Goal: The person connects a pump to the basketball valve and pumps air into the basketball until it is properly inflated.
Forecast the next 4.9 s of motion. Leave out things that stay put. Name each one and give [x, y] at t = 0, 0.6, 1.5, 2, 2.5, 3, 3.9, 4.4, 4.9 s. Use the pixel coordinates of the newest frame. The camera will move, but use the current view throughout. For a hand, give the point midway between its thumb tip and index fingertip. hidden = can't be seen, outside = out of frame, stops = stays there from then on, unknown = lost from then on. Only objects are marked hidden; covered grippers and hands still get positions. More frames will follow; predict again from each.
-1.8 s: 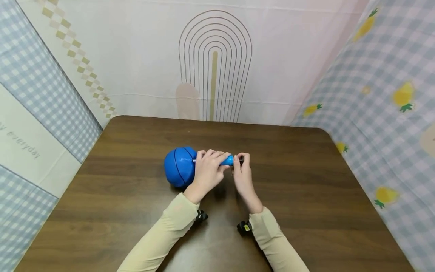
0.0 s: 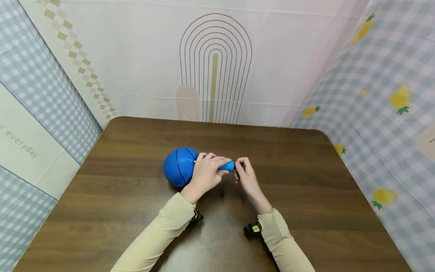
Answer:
small blue basketball: [181, 167] [182, 168] [180, 165] [172, 162] [173, 163] [170, 164] [170, 163] [169, 165] [175, 168]
blue hand pump with black handle: [217, 164] [220, 163] [212, 157] [211, 156] [206, 156] [204, 157] [207, 157] [204, 156] [212, 160]
left hand: [232, 164] [234, 161] [227, 156] [225, 156] [221, 154] [219, 156] [222, 157] [219, 155] [225, 159]
right hand: [238, 162] [247, 159] [235, 154] [245, 155] [253, 153] [244, 155] [248, 154] [246, 153] [233, 157]

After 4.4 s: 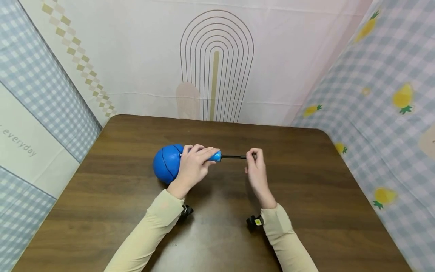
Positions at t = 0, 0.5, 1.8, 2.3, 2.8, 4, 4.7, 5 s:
blue hand pump with black handle: [205, 156] [213, 160] [213, 161] [212, 160] [217, 163] [212, 159] [213, 157] [217, 161]
left hand: [221, 155] [227, 158] [226, 160] [228, 160] [233, 162] [227, 159] [229, 157] [232, 159]
right hand: [248, 153] [234, 157] [237, 161] [251, 158] [257, 159] [249, 158] [254, 154] [246, 154]

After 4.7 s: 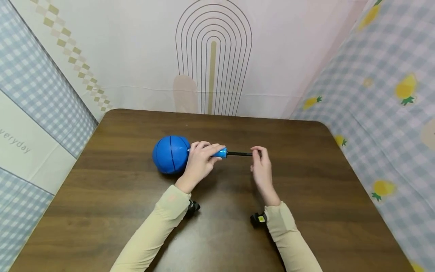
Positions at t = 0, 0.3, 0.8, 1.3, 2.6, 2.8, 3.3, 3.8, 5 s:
right hand: [253, 149] [244, 149] [252, 150] [248, 149] [253, 151] [254, 151] [250, 148] [240, 153] [259, 150]

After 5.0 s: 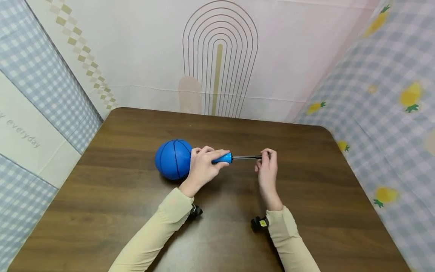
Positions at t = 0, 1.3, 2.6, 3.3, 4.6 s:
small blue basketball: [175, 159] [176, 160] [179, 156] [182, 152] [186, 150]
blue hand pump with black handle: [215, 158] [217, 161] [220, 158] [221, 164] [223, 164]
left hand: [231, 157] [232, 161] [236, 158] [220, 160] [206, 157]
right hand: [262, 152] [247, 157] [248, 157] [239, 165] [233, 168]

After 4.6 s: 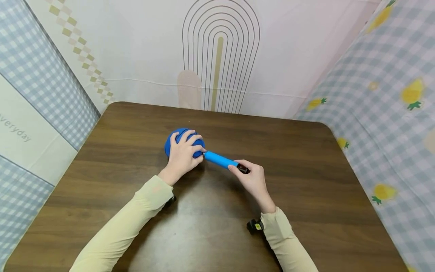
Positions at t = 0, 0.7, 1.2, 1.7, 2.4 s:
small blue basketball: [185, 147] [185, 147] [186, 146] [173, 142] [184, 147]
blue hand pump with black handle: [222, 161] [224, 162] [225, 163] [273, 162] [263, 169]
left hand: [205, 153] [206, 154] [206, 153] [186, 143] [185, 137]
right hand: [232, 165] [234, 166] [236, 167] [284, 169] [274, 173]

